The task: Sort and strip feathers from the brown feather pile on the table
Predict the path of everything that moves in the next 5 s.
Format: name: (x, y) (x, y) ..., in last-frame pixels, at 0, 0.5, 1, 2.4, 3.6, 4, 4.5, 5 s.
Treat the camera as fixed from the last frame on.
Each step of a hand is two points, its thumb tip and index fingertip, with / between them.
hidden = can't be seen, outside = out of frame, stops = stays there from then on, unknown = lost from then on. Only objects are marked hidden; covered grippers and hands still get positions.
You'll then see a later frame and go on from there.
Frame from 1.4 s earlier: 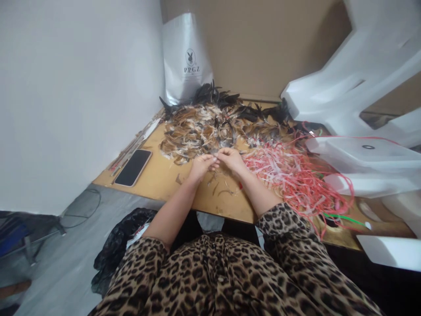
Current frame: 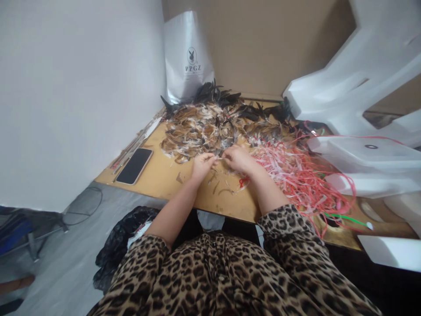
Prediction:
right hand: (225, 158)/(223, 159) (225, 158)/(224, 159) (227, 147)/(228, 147) (242, 148)/(244, 150) (218, 152)/(218, 152) (217, 154)/(218, 155) (221, 151)/(222, 152) (237, 147)/(236, 147)

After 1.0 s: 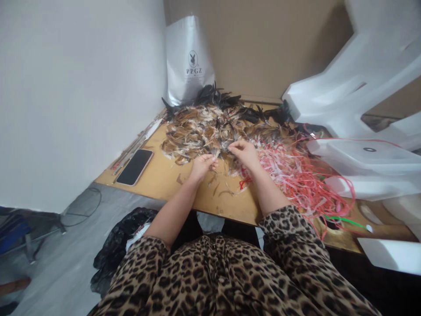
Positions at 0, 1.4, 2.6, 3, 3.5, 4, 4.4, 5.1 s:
right hand: (228, 149)/(228, 149) (242, 150)/(244, 152) (219, 153)/(219, 154) (217, 155)/(218, 156) (221, 152)/(222, 154) (237, 149)/(236, 149) (237, 148)/(237, 149) (222, 156)/(219, 155)

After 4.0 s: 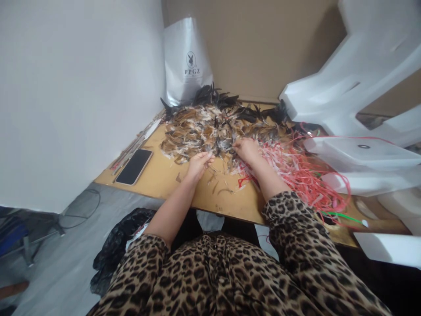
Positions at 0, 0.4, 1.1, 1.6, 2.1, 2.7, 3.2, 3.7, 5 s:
right hand: (236, 148)/(234, 147) (236, 147)/(235, 148) (221, 155)/(218, 154) (217, 153)/(218, 157) (217, 154)/(218, 156) (223, 151)/(222, 153) (234, 158)/(233, 159) (229, 151)/(229, 153) (216, 158)/(218, 156)

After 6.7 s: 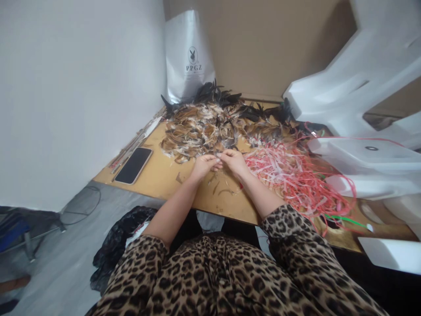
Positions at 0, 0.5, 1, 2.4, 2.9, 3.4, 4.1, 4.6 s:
left hand: (221, 160)/(220, 161) (215, 154)/(213, 156) (214, 154)/(212, 156) (216, 159)/(217, 158) (214, 156)/(214, 155) (217, 158)/(218, 157) stops
right hand: (217, 155)/(220, 158) (239, 156)/(238, 158) (238, 162)/(233, 162) (219, 156)/(219, 156) (220, 155)/(218, 152) (220, 155)/(221, 156) (225, 155)/(225, 156) (234, 163)/(235, 164)

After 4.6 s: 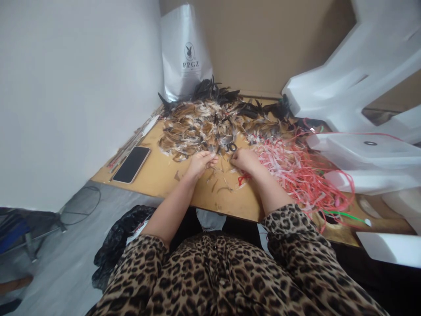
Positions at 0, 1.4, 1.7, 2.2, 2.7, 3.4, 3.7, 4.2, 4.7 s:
brown feather: (233, 155) (223, 151) (223, 152) (217, 156) hidden hidden hidden hidden hidden
right hand: (232, 160)/(234, 161) (228, 148)/(228, 149) (228, 150)/(230, 150) (218, 161)/(218, 159) (219, 152)/(223, 155) stops

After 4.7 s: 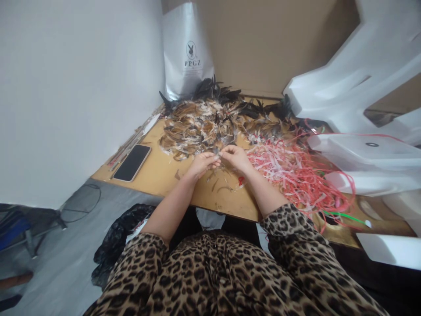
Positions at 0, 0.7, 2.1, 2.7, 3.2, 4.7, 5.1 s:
left hand: (220, 157)/(219, 159) (219, 157)/(219, 158) (212, 152)/(212, 152) (214, 154)/(214, 154) (214, 157)/(215, 155) (214, 154)/(212, 155) (216, 156)/(215, 156)
right hand: (218, 153)/(222, 155) (217, 153)/(222, 154) (218, 155)/(219, 156) (218, 153)/(219, 153) (219, 156)/(220, 156) (225, 162)/(224, 164) (223, 163)/(223, 165)

